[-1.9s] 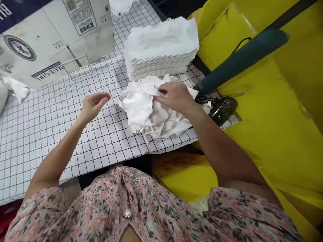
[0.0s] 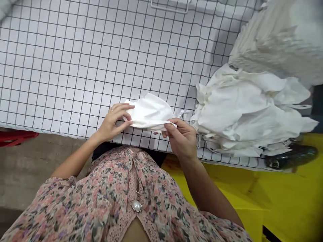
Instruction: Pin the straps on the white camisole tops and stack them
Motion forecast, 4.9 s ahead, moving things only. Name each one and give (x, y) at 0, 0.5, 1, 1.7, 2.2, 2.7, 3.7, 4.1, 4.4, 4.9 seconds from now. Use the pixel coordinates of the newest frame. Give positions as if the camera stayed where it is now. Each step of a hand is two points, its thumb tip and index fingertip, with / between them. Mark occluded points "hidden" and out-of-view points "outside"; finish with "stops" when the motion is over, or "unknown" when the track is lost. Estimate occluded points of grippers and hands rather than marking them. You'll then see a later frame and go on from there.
white camisole top: (150, 112) (147, 118) (146, 118) (152, 123) (170, 89) (152, 91) (133, 114) stops
left hand: (133, 122)/(131, 124) (122, 127)/(124, 127) (129, 144)/(128, 141) (142, 116)/(133, 122) (126, 98)/(108, 99) (112, 99)/(103, 97) (112, 134)/(112, 129) (112, 134)/(112, 129) (112, 134)/(113, 128) (109, 132)/(111, 130)
right hand: (165, 123)/(162, 127) (153, 148)/(146, 148) (149, 152)/(145, 152) (170, 114)/(163, 116) (236, 53)/(215, 69) (198, 63)/(192, 69) (154, 133)/(150, 133) (154, 136)/(152, 137) stops

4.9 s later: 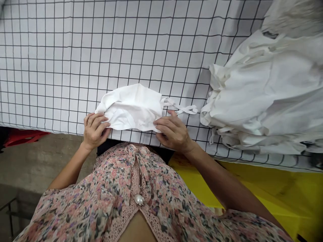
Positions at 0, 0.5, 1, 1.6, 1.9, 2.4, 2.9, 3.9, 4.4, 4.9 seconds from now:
white camisole top: (132, 108) (140, 112) (129, 104) (129, 96) (129, 92) (150, 86) (181, 32) (131, 102) (139, 70) (149, 43)
left hand: (109, 128)/(109, 127) (88, 93)/(87, 104) (97, 88)/(93, 93) (105, 90)/(100, 83) (135, 113)/(133, 108) (142, 69)/(132, 78) (129, 53)/(124, 63) (111, 101)/(111, 101) (85, 39)/(84, 60) (34, 34)/(51, 48)
right hand: (156, 131)/(153, 133) (191, 76)/(189, 82) (157, 83)/(164, 83) unknown

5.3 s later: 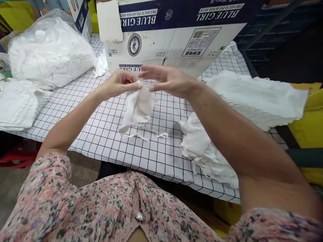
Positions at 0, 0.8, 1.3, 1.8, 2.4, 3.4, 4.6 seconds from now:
white camisole top: (139, 106) (138, 107) (182, 92) (154, 49) (136, 131) (137, 145) (135, 142)
left hand: (137, 90)/(131, 92) (142, 99)/(138, 99) (126, 128)/(129, 123) (119, 56)/(113, 50) (110, 138)/(115, 138) (119, 106)/(121, 105) (132, 116)/(128, 121)
right hand: (149, 90)/(147, 82) (142, 103)/(143, 94) unknown

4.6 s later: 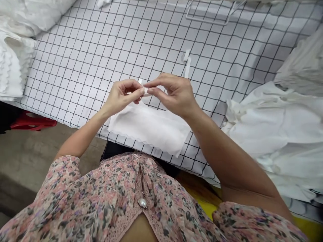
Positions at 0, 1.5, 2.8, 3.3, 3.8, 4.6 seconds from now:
white camisole top: (149, 128) (147, 130) (152, 128) (152, 126) (149, 123) (149, 121)
left hand: (151, 88)/(142, 95) (137, 115)/(135, 118) (134, 111)/(131, 105) (137, 120)/(143, 103) (185, 93)/(176, 94) (182, 93)/(181, 95)
right hand: (146, 91)/(143, 92) (139, 116)/(140, 117) (135, 74)/(137, 73) (174, 62)/(178, 62) (203, 61)/(200, 60) unknown

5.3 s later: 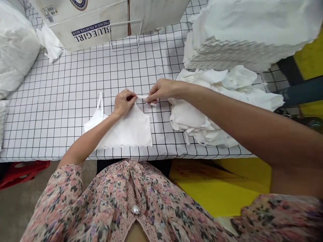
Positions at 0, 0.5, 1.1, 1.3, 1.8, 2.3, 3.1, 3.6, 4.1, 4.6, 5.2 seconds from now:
white camisole top: (123, 130) (124, 129) (122, 133) (123, 132) (123, 134) (124, 135) (124, 136) (124, 136) (124, 136) (123, 132) (122, 131)
left hand: (134, 98)/(136, 99) (132, 97)/(136, 96) (142, 113)/(142, 119) (139, 110)/(139, 115) (129, 124)/(127, 125) (131, 125)/(130, 127) (131, 125)/(130, 127) (132, 126)/(131, 128) (131, 126)/(131, 129) (132, 124)/(130, 126) (122, 131)/(123, 119)
right hand: (142, 105)/(151, 102) (155, 107)/(159, 111) (140, 111)/(135, 108) (137, 110)/(137, 113) (133, 117)/(134, 121) (134, 126)/(134, 127) (137, 124)/(138, 128) (132, 124)/(133, 128) (135, 123)/(139, 130) (129, 93)/(140, 96) (129, 132)/(126, 115)

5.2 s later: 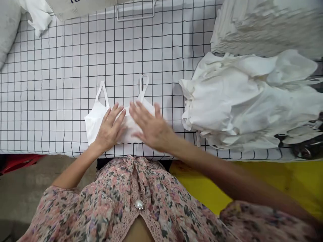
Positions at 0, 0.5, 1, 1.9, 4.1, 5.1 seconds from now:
white camisole top: (125, 126) (126, 127) (4, 73) (31, 125) stops
left hand: (125, 127)/(128, 113) (96, 128)/(91, 132) outside (36, 130)/(17, 124) (173, 48)/outside (137, 133)/(133, 129)
right hand: (134, 129)/(131, 108) (154, 124)/(158, 128) (23, 54)/(11, 48) unknown

